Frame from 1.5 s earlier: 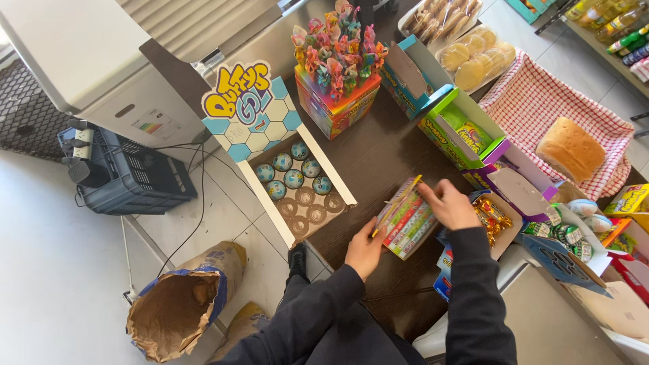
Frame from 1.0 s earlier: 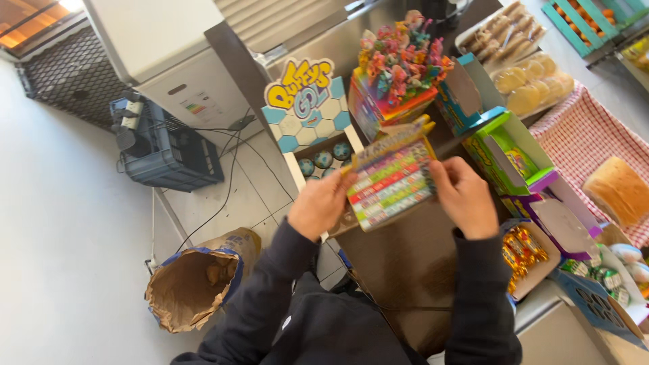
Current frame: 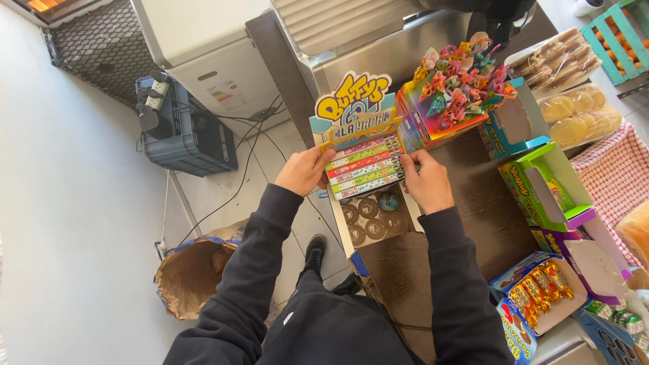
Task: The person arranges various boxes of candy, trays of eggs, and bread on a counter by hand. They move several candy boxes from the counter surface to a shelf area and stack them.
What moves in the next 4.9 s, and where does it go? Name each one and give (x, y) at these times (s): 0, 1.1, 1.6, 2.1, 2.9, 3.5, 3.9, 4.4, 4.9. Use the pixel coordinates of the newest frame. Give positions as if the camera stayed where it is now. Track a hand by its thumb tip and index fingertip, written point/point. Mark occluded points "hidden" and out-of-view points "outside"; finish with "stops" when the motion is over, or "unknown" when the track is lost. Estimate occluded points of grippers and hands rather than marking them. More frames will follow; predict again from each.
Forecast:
yellow La Yapa candy box: (364, 163) (362, 171) (367, 183) (468, 207) (457, 220) (476, 226) stops
blue Dos Corazones chocolate box: (535, 294) (535, 294) (535, 294) (535, 294) (535, 294) (518, 290) (477, 301) (475, 307) (391, 230)
left hand: (336, 151)/(331, 167) (335, 155)/(332, 154) (335, 167)/(338, 164) (441, 184)/(442, 178) (442, 197)/(436, 190) (434, 305)/(434, 294) (475, 341)/(439, 298) (465, 317)/(443, 284) (377, 227)/(366, 195)
right hand: (403, 158)/(404, 166) (390, 194)/(391, 208) (384, 192)/(370, 207) (487, 226)/(475, 228) (477, 276)/(468, 264) (511, 306)/(501, 326) (502, 296)/(492, 296) (497, 303)/(497, 315) (422, 230)/(423, 238)

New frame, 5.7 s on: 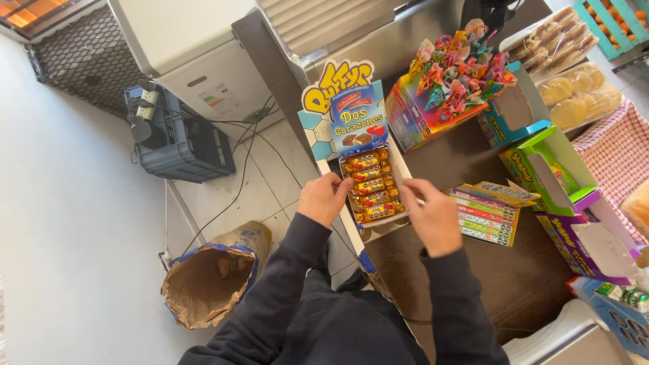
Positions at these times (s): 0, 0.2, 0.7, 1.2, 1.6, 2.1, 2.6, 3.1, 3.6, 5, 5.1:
yellow La Yapa candy box: (486, 215) (486, 215) (486, 215) (476, 225) (499, 246) (381, 176) (376, 171) (373, 178) (351, 179) (80, 14) (88, 4)
blue Dos Corazones chocolate box: (370, 179) (369, 178) (369, 179) (369, 179) (369, 179) (369, 179) (369, 179) (363, 121) (354, 119) (115, 65) (122, 54)
Buffys Gol chocolate egg box: (327, 152) (327, 152) (327, 152) (327, 152) (327, 152) (327, 152) (327, 152) (326, 148) (308, 139) outside outside
left hand: (351, 179)/(341, 188) (351, 189)/(338, 203) (349, 190)/(337, 204) (453, 266)/(427, 235) (477, 267)/(455, 230) (355, 203)/(338, 187) (345, 192)/(334, 185) (328, 177)/(329, 173) (301, 176)/(306, 163) (64, 44)/(93, 44) (69, 31)/(97, 34)
right hand: (402, 190)/(402, 183) (483, 209)/(486, 213) (505, 224)/(530, 222) (513, 230)/(512, 229) (539, 246)/(533, 241) (425, 161)/(417, 159) (427, 157)/(412, 157) (419, 162)/(403, 166) (399, 176)/(376, 175) outside/(109, 22) outside/(120, 16)

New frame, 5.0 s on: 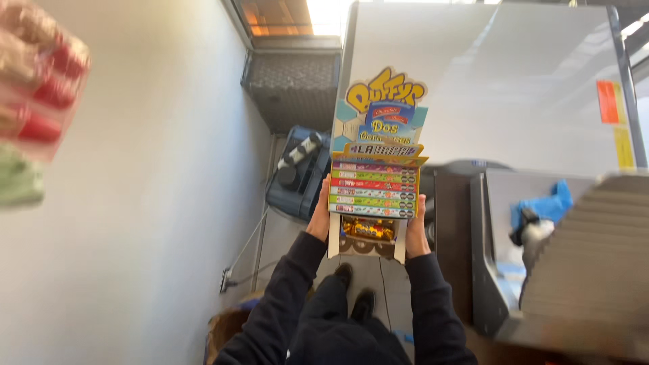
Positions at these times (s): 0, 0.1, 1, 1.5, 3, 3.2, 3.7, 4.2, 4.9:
yellow La Yapa candy box: (373, 186) (375, 168) (375, 56) (376, 40) outside stops
blue Dos Corazones chocolate box: (369, 229) (372, 210) (377, 90) (377, 77) (380, 18) stops
Buffys Gol chocolate egg box: (347, 137) (348, 118) (352, 12) outside (378, 44) stops
left hand: (328, 179)/(337, 166) (335, 164)/(341, 153) (341, 61)/(347, 59) (356, 71)/(345, 64) (357, 18)/(349, 7) (351, 24)/(340, 17) (418, 159)/(422, 155) outside outside
right hand: (422, 192)/(381, 185) (423, 173)/(384, 170) (414, 42)/(383, 65) (401, 83)/(403, 75) (409, 19)/(408, 14) (411, 25)/(411, 25) (383, 194)/(384, 184) unknown

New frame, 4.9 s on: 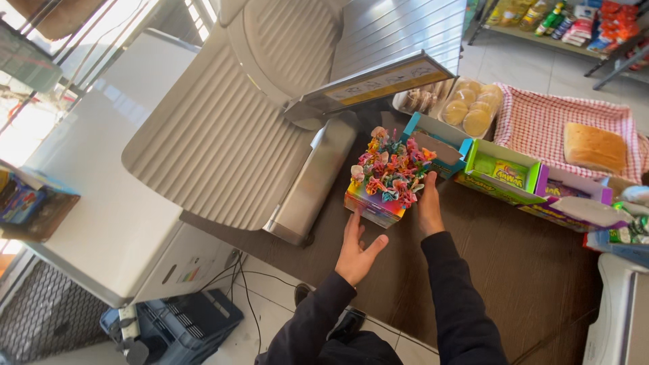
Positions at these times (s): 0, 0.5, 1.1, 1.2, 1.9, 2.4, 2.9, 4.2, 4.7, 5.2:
colorful lollipop box: (386, 180) (377, 207) (355, 234) (347, 236) (329, 287) (201, 276) (110, 235) (83, 232) stops
left hand: (388, 239)/(358, 212) (361, 258)/(341, 233) (310, 249)/(310, 238) (307, 248)/(306, 236) (256, 318)/(260, 292) (102, 337)/(129, 301) (40, 272)/(70, 253) (51, 258)/(34, 252) (216, 283)/(195, 279) (393, 292)/(393, 310)
right hand: (435, 171)/(417, 168) (421, 227)/(401, 224) (394, 214)/(374, 209) (395, 218)/(370, 217) (369, 291)/(363, 280) (211, 277)/(207, 266) (90, 220)/(99, 222) (75, 218)/(74, 222) (239, 224)/(247, 257) (368, 276)/(378, 275)

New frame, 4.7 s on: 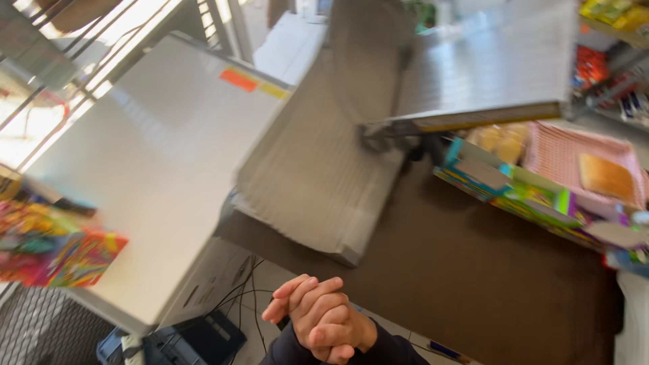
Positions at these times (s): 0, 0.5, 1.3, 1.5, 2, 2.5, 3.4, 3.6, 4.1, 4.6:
green Yummy box: (535, 200) (535, 200) (535, 200) (535, 205) (537, 220) (554, 280) (525, 305) (499, 256) (493, 235) (488, 226)
blue Yummy box: (472, 170) (472, 170) (472, 170) (472, 170) (454, 167) (460, 203) (474, 236) (468, 218) hidden hidden
left hand: (287, 321)/(273, 320) (490, 332)/(480, 350) (540, 246)/(526, 206) (532, 230)/(527, 193) (485, 216)/(476, 191) (451, 233)/(448, 230) (454, 224)/(449, 220) (456, 234)/(455, 233) (475, 239)/(451, 219) (477, 254)/(447, 210)
right hand: (313, 255)/(330, 293) (441, 310)/(449, 309) (570, 238)/(586, 222) (538, 235)/(547, 213) (548, 248)/(537, 245) (557, 282)/(538, 269) (557, 273)/(549, 277) (542, 248)/(532, 253) (527, 239)/(519, 246) (531, 234)/(515, 234)

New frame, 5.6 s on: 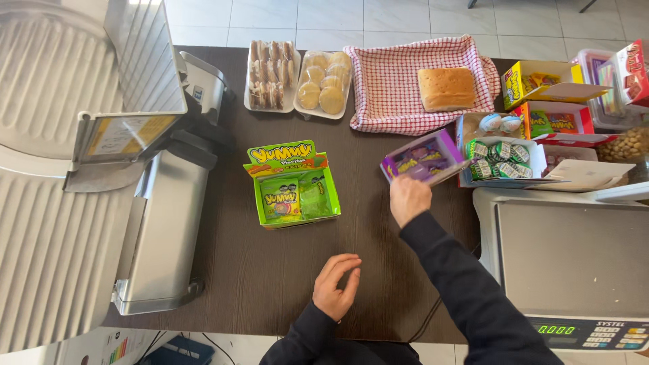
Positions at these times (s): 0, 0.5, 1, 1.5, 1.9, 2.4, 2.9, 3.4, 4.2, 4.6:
green Yummy box: (293, 191) (293, 191) (293, 191) (293, 191) (293, 191) (293, 191) (289, 235) (213, 281) outside outside
purple Yummy box: (424, 161) (428, 232) (416, 247) (307, 203) (290, 186) (294, 184) (294, 193) (240, 328) outside outside
left hand: (356, 269)/(360, 261) (398, 220)/(394, 194) (375, 241)/(376, 228) (264, 221)/(262, 214) (260, 211)/(251, 196) (229, 200)/(248, 190) (229, 191)/(251, 189) (129, 341)/(158, 305) outside outside
right hand: (399, 186)/(403, 189) (434, 276)/(440, 278) (441, 269)/(437, 268) (352, 207)/(357, 222) (331, 191)/(340, 184) (342, 170)/(336, 173) (337, 175)/(312, 181) (263, 269)/(248, 275) outside outside

